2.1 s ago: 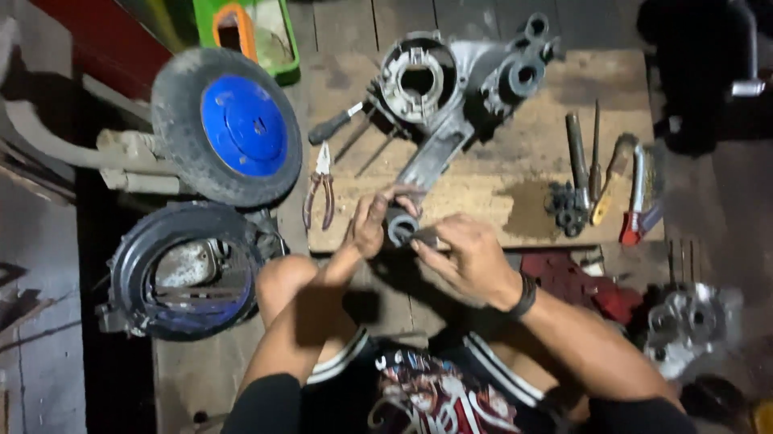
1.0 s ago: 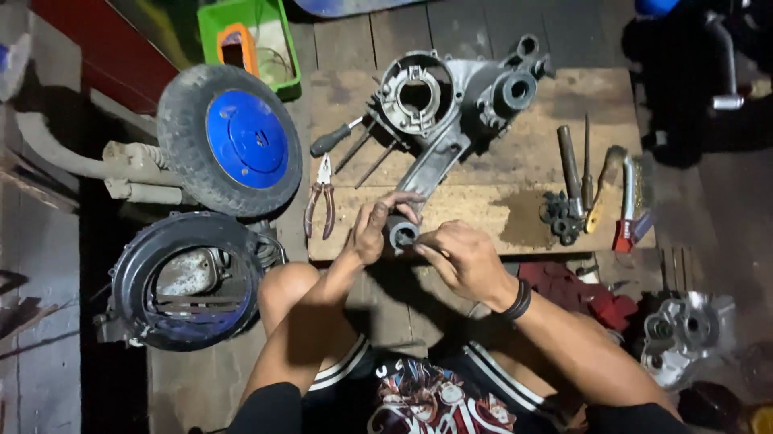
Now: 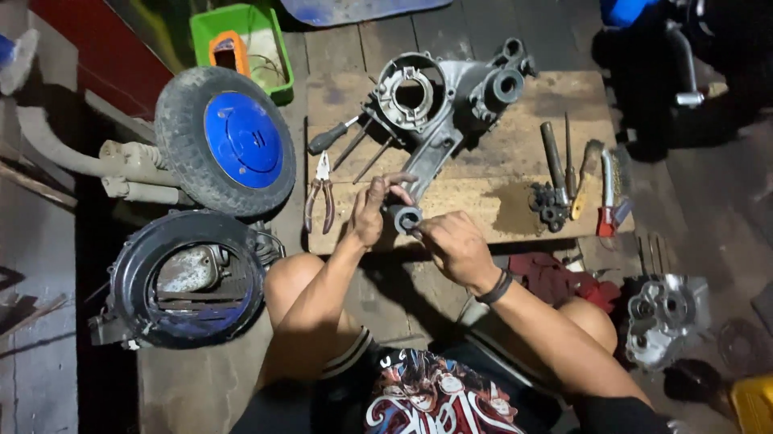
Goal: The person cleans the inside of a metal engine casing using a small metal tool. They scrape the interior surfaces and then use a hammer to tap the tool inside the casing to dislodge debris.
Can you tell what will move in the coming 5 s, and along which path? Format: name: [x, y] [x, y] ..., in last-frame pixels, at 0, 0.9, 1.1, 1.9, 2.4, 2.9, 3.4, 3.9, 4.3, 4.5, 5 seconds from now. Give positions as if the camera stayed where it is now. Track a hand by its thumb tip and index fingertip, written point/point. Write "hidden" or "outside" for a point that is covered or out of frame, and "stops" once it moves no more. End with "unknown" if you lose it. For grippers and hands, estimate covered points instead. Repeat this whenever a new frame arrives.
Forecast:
small thin metal scraper: [415, 230] [413, 232] [413, 230] [413, 229] [415, 233] [417, 234] [415, 232] [417, 229] [413, 215] [412, 219] [414, 222]
left hand: [379, 176]/[415, 179] [386, 184]/[408, 172] [387, 185]/[411, 175] [383, 184]/[405, 172] [388, 191]/[408, 202] [390, 193]/[411, 204] [386, 192]/[409, 184] [389, 192]/[409, 199] [386, 193]/[407, 202] [387, 190]/[408, 200] [387, 195]/[407, 181]

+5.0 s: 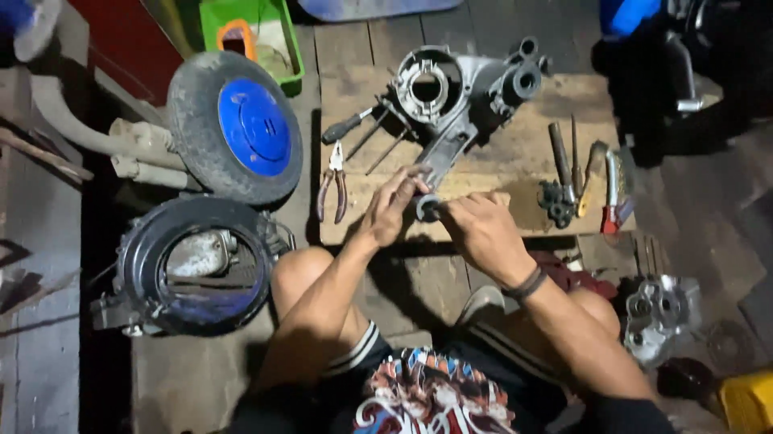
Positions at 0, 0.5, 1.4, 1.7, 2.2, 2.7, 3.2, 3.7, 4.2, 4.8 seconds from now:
grey metal engine casing: [460, 113] [463, 115] [467, 115] [467, 113] [467, 115] [466, 115] [472, 117] [472, 117] [476, 115] [483, 117]
small thin metal scraper: [436, 210] [436, 212] [445, 212] [444, 211] [445, 211] [506, 185] [520, 169] [491, 194] [497, 189] [487, 191]
left hand: [414, 180]/[430, 169] [410, 179]/[430, 170] [408, 178]/[428, 169] [404, 176]/[428, 186] [408, 178]/[428, 168] [401, 180]/[420, 167] [402, 170]/[401, 184] [406, 169]/[405, 172] [422, 234]/[418, 216] [470, 250]/[433, 215]
right hand: [446, 219]/[451, 220] [450, 221]/[451, 221] [442, 221]/[445, 221] [440, 219]/[444, 215] [439, 218]/[440, 217] [508, 187]/[501, 187] [534, 186]/[533, 184] [505, 206]/[506, 194] [510, 200]/[510, 189] [499, 203]/[498, 190]

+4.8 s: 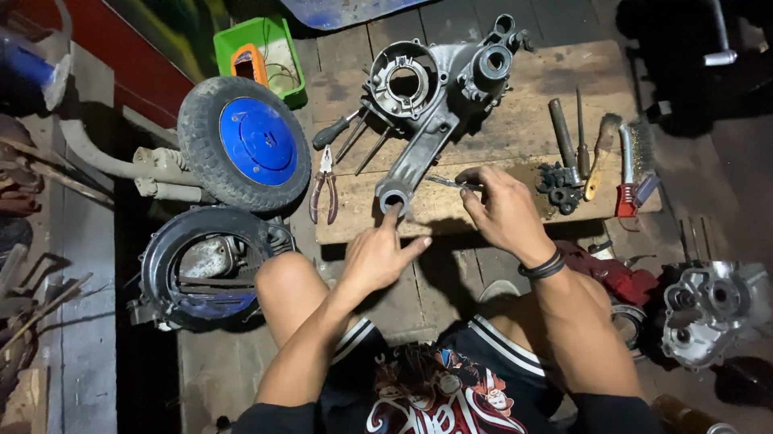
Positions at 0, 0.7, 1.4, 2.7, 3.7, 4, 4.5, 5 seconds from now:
small thin metal scraper: [451, 183] [446, 211] [418, 212] [413, 214] [465, 162] [495, 146] [496, 142] [399, 204]
left hand: [427, 245]/[400, 212] [402, 217]/[395, 209] [390, 222]/[391, 211] [391, 224]/[393, 211] [410, 212]/[388, 185] [406, 218]/[382, 186] [368, 215]/[368, 206] [349, 153]/[338, 146]
right hand: [464, 195]/[463, 181] [461, 219]/[461, 210] [419, 211]/[421, 208] [428, 208]/[432, 211] [474, 171]/[488, 183] [503, 154]/[505, 150] [506, 154]/[503, 143] [389, 217]/[399, 189]

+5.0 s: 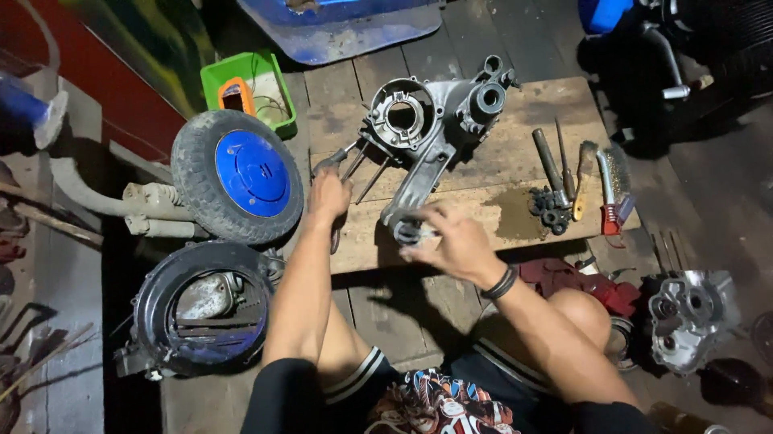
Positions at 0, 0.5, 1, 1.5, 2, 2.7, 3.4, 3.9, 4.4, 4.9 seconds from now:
grey metal engine casing: [436, 141] [434, 141] [447, 138] [466, 142] [472, 150] [460, 150] [459, 149] [469, 155] [408, 143] [389, 193]
small thin metal scraper: [413, 233] [405, 237] [494, 233] [528, 266] [523, 277] [527, 264] [526, 259] [538, 261] [522, 227] hidden
left hand: [351, 183]/[338, 177] [360, 167]/[354, 168] [380, 164]/[378, 172] [403, 175]/[397, 180] [431, 134]/[384, 121] [413, 121]/[385, 114] [414, 123]/[384, 119] [426, 130]/[399, 120] [399, 91]/[374, 86] [368, 104]/[355, 82]
right hand: [405, 245]/[412, 218] [400, 251]/[407, 222] [479, 245]/[496, 217] [505, 275]/[527, 249] [500, 288]/[518, 263] [500, 276]/[522, 256] [500, 283]/[522, 269] [505, 271]/[527, 265] [506, 232]/[509, 229] [505, 210]/[504, 217]

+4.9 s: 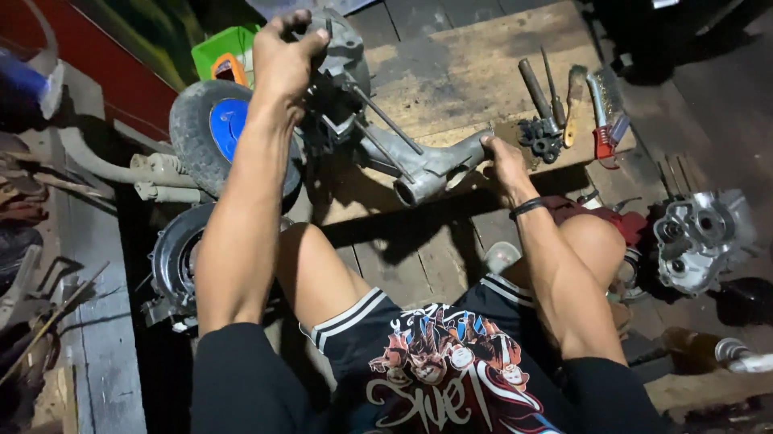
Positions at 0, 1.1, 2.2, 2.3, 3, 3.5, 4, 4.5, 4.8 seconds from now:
grey metal engine casing: [365, 130] [373, 170] [363, 138] [360, 131] [351, 121] [360, 106] stops
left hand: [325, 33]/[311, 13] [349, 107]/[337, 114] [343, 51]/[323, 49] [336, 42]/[321, 42] [401, 113]/[358, 59] [389, 109]/[367, 72] [387, 111]/[371, 77] stops
right hand: [485, 138]/[485, 147] [467, 131]/[469, 139] [470, 124]/[476, 131] [468, 117]/[475, 127] [468, 117]/[473, 127] [482, 113]/[492, 120] [515, 104]/[519, 100] [559, 109]/[569, 114] [554, 109]/[568, 117]

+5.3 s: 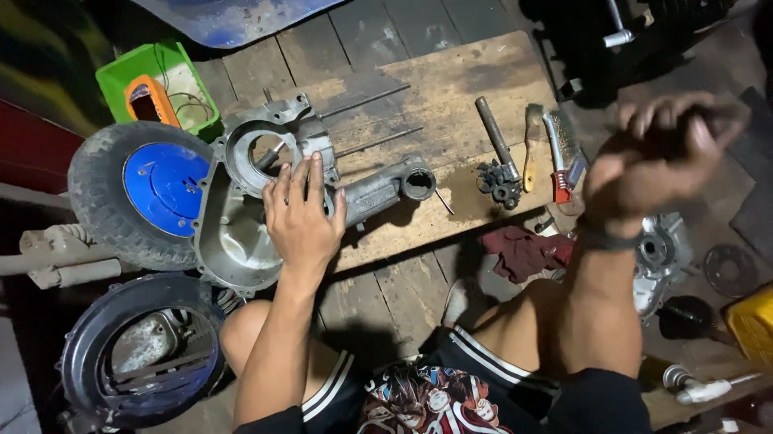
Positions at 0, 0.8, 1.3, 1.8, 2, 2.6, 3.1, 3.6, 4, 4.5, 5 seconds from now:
long tapered metal file: [676, 130] [468, 184] [454, 182] [464, 179] [471, 182] [460, 182] [460, 185] [467, 190] [471, 192] [454, 190] [463, 184]
right hand: [687, 122]/[692, 109] [539, 155]/[509, 168] [500, 155]/[487, 152] [502, 141]/[487, 157] [529, 140]/[507, 164] [499, 148]/[492, 163] [490, 160]/[486, 181] [531, 172]/[507, 188] [539, 176]/[520, 197] [498, 176]/[486, 195] [511, 158]/[503, 179]

